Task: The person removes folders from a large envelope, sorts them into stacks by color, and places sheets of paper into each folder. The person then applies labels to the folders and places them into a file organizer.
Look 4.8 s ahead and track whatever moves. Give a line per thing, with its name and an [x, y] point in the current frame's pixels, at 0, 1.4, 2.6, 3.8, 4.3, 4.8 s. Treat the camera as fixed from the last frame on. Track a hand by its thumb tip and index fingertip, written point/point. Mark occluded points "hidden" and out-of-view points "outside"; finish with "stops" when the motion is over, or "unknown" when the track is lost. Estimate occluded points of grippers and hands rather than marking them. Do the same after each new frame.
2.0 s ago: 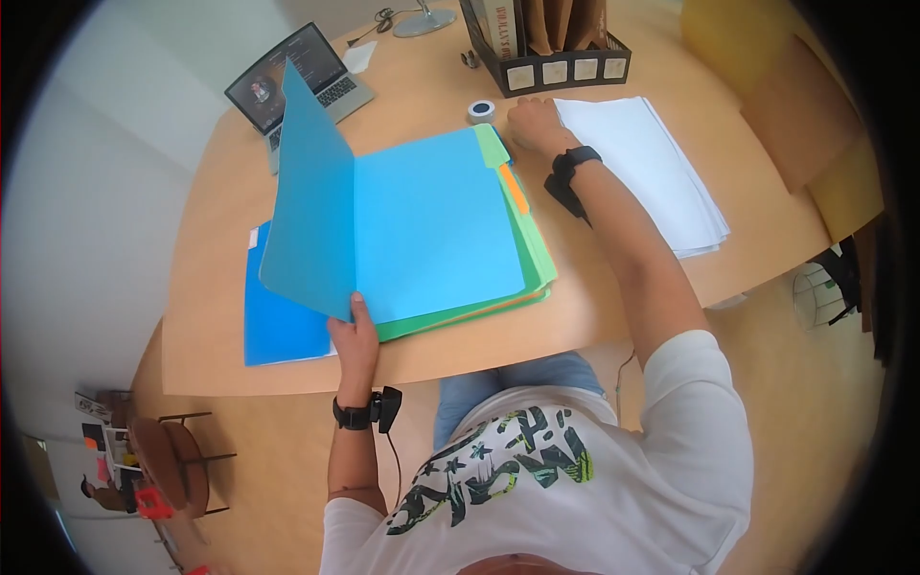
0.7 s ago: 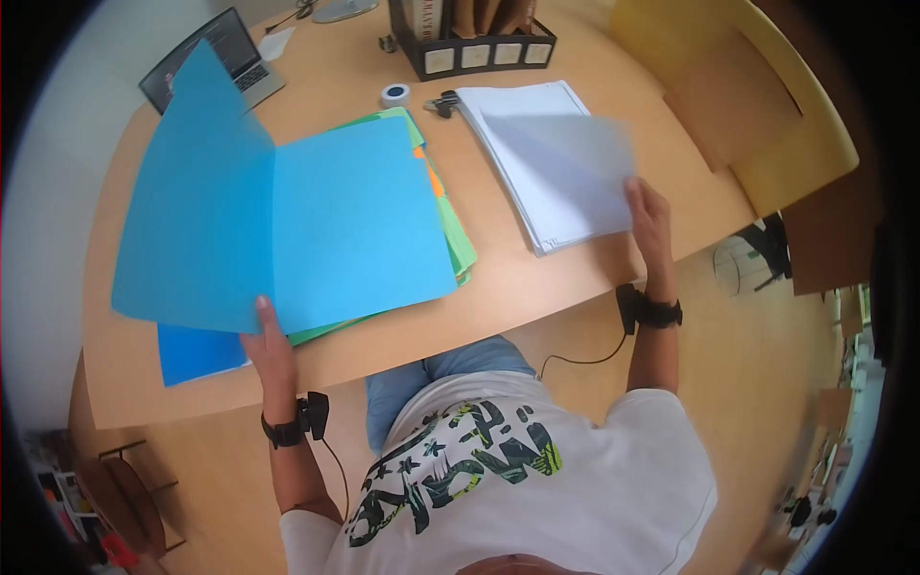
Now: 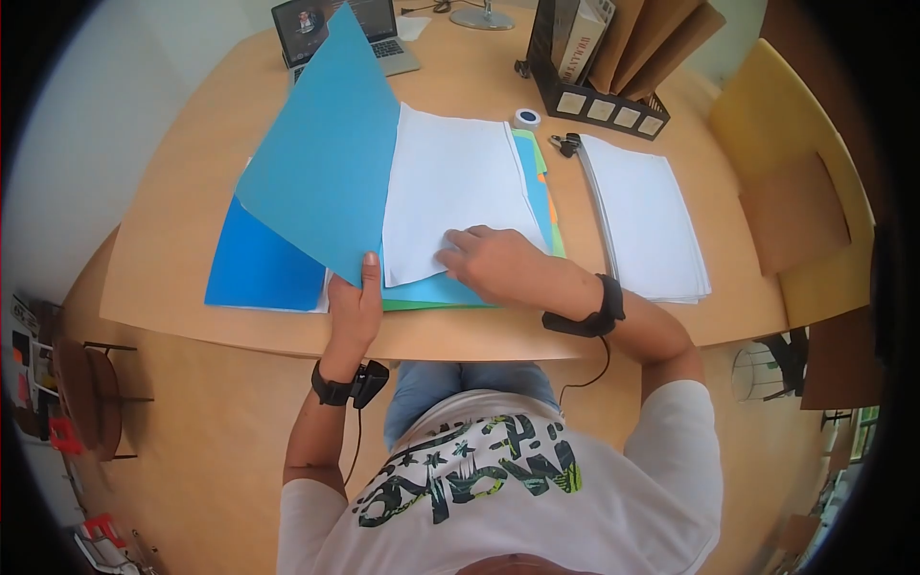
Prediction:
blue folder: [367, 194] [415, 191] [425, 189] [529, 205] [533, 217] [529, 220]
white sheet of paper: [457, 194] [525, 221] [525, 221] [558, 295] stops
black binder clip: [566, 144] [578, 140] [499, 114] [606, 173] stops
left hand: [370, 252]/[370, 257] [406, 253]/[396, 251] [439, 268]/[433, 270] [454, 296]/[471, 241] [480, 285]/[459, 231] [479, 192]/[478, 197]
right hand: [460, 276]/[452, 260] [586, 143]/[581, 139] [506, 96]/[501, 100] [592, 230]/[592, 201] [589, 219]/[585, 192] [588, 225]/[583, 195]

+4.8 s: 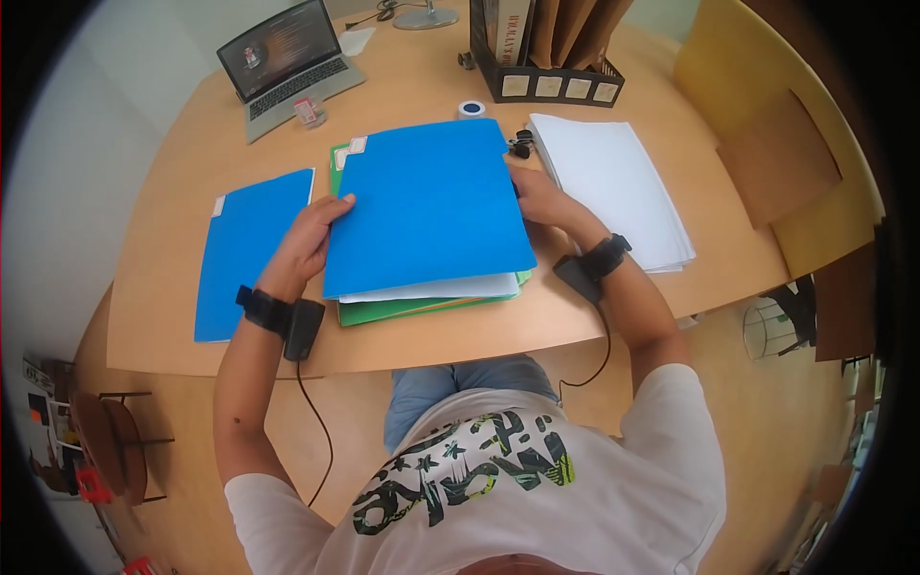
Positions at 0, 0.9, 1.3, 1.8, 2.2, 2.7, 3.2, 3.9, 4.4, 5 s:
blue folder: [428, 211] [418, 229] [418, 229] [418, 229] [418, 229] [418, 229] [418, 229] [418, 229] [418, 229] [268, 230]
white sheet of paper: [460, 287] [410, 310] [410, 310] [410, 310] [410, 310] [410, 310] [410, 310] [410, 310] [410, 310] hidden
roll of white labels: [471, 111] [462, 86] [370, 135] [361, 147] [351, 156] [357, 153] [375, 151] [485, 109] stops
left hand: [352, 198]/[361, 201] [372, 157]/[360, 123] [377, 152]/[363, 111] [361, 158]/[356, 133] [343, 151]/[341, 157] [349, 156]/[343, 157] [373, 170]/[352, 146] [371, 200]/[333, 177] [361, 190]/[337, 174] [205, 201]/[207, 180]
right hand: [493, 202]/[487, 171] [469, 94]/[468, 92] [378, 128]/[378, 135] [367, 154]/[363, 138] [380, 158]/[367, 152] [378, 165]/[365, 154] [364, 148]/[359, 140] [478, 117]/[488, 119] [481, 179]/[500, 175] [466, 193]/[470, 181]

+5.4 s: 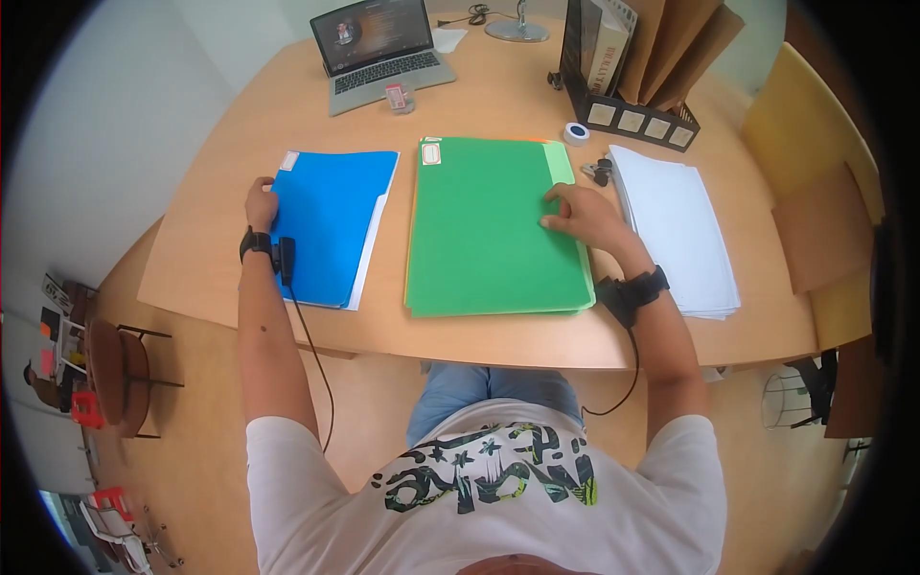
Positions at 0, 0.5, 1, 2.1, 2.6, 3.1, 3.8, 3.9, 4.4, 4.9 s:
green folder: [496, 227] [496, 227] [496, 227] [510, 220] [513, 228] [513, 228] [487, 225] [456, 212] [422, 210] [467, 206]
white sheet of paper: [676, 230] [676, 230] [676, 230] [677, 227] [674, 225] [671, 228] [688, 186] [613, 165] [511, 213] [523, 224]
left hand: [269, 191]/[269, 180] [401, 153]/[385, 135] [509, 300]/[514, 247] [470, 286]/[480, 270] [477, 318]/[488, 292] [463, 403]/[452, 381] [410, 252]/[414, 254] [377, 252]/[388, 249] [379, 283]/[379, 258] [434, 288]/[437, 257]
right hand: [547, 224]/[554, 204] [548, 223]/[553, 203] [614, 176]/[616, 170] [686, 306]/[687, 284] [681, 299]/[689, 305] [697, 293]/[696, 297] [706, 230]/[700, 231] [598, 226]/[603, 201] [488, 288]/[471, 277] [487, 318]/[483, 295]

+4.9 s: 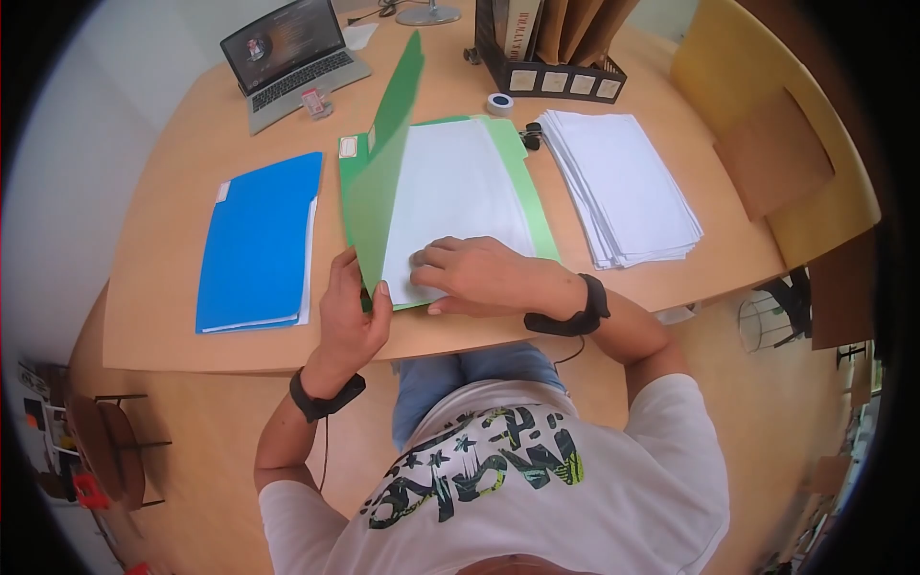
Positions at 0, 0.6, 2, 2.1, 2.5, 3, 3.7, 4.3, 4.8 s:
green folder: [395, 194] [463, 208] [459, 222] [452, 218] [450, 219] [451, 217] [431, 207] [330, 201] [331, 203]
white sheet of paper: [457, 201] hidden hidden hidden hidden hidden [439, 218] stops
black binder clip: [532, 137] [532, 137] [518, 129] [523, 112] [437, 81] [493, 82] [503, 100] [420, 82] [377, 118]
left hand: [378, 286]/[374, 253] [420, 271]/[412, 237] [375, 158]/[367, 137] [368, 154]/[367, 135] [363, 150]/[365, 135] [473, 293]/[465, 245] [390, 286]/[390, 245] [335, 282]/[333, 271] [333, 283]/[332, 268]
right hand: [440, 304]/[430, 282] [539, 491]/[505, 501] [526, 140]/[524, 130] [522, 118]/[525, 111] [438, 67]/[431, 69] [493, 64]/[488, 68] [506, 81]/[501, 86] [415, 68]/[411, 69] [368, 101]/[364, 107]

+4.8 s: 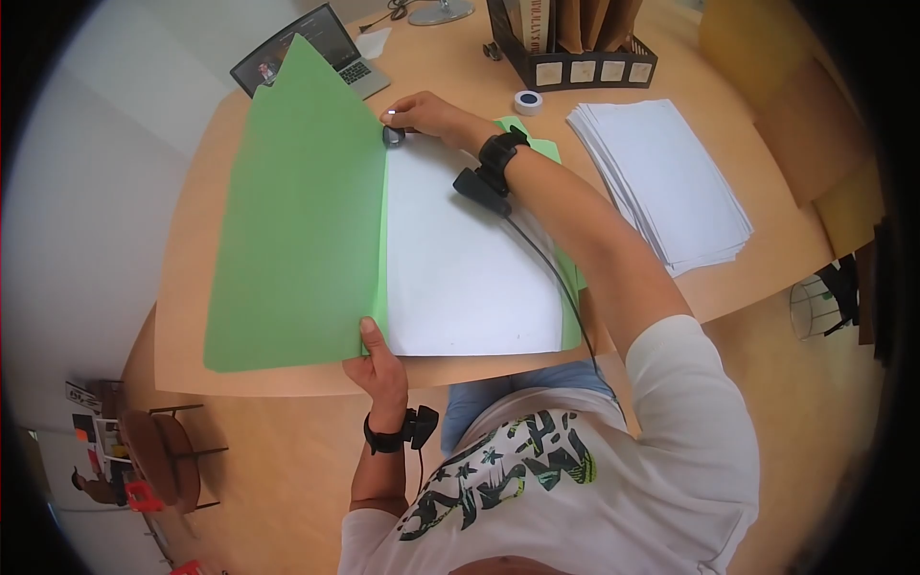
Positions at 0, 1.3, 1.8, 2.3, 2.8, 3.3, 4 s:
green folder: [359, 230] [478, 236] stops
roll of white labels: [528, 102] [498, 66] [388, 139] [376, 181] [348, 185] [367, 184] [510, 87]
black binder clip: [394, 137] [554, 124] stops
left hand: [364, 321]/[363, 303] [428, 330]/[409, 268] [386, 174]/[357, 132] [392, 200]/[364, 161] [357, 180]/[351, 180] [380, 186]/[361, 178] [418, 220]/[374, 175]
right hand: [382, 118]/[381, 124] [502, 76]/[506, 78] [395, 151]/[396, 157] [386, 200]/[361, 166] [403, 175]/[389, 174] [411, 180]/[401, 169] [509, 101]/[506, 77]

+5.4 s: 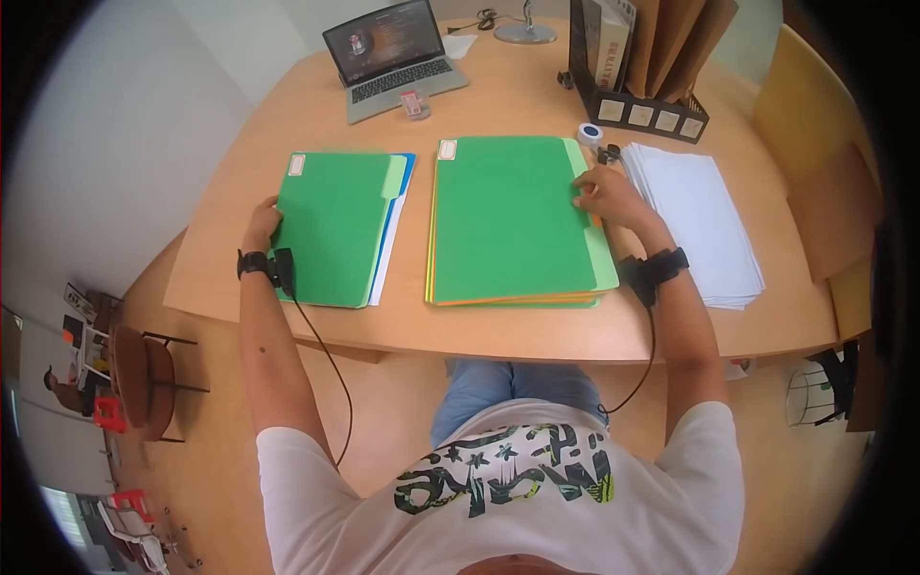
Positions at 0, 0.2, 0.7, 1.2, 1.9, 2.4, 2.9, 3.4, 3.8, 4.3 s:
green folder: [338, 229] [346, 229] [348, 219] [357, 218] stops
green folder: [517, 218] [517, 218] [517, 218] [517, 218] [521, 211] [517, 216] [516, 216] [464, 199] [439, 193] [444, 193]
white sheet of paper: [694, 220] [694, 220] [694, 220] [694, 220] [694, 220] [698, 221] [695, 220] [610, 115] [522, 197] [525, 206]
left hand: [277, 212]/[282, 198] [287, 211]/[289, 199] [322, 180]/[310, 164] [557, 298]/[567, 241] [536, 258]/[546, 240] [516, 252]/[508, 238] [492, 255]/[491, 247] [395, 226]/[410, 215] [399, 242]/[407, 224] [404, 242]/[405, 224]
right hand: [579, 202]/[581, 187] [578, 203]/[580, 186] [577, 204]/[580, 187] [579, 205]/[580, 188] [689, 274]/[687, 231] [703, 284]/[699, 262] [726, 259]/[717, 270] [627, 188]/[625, 173] [488, 269]/[492, 258] [479, 308]/[476, 270]

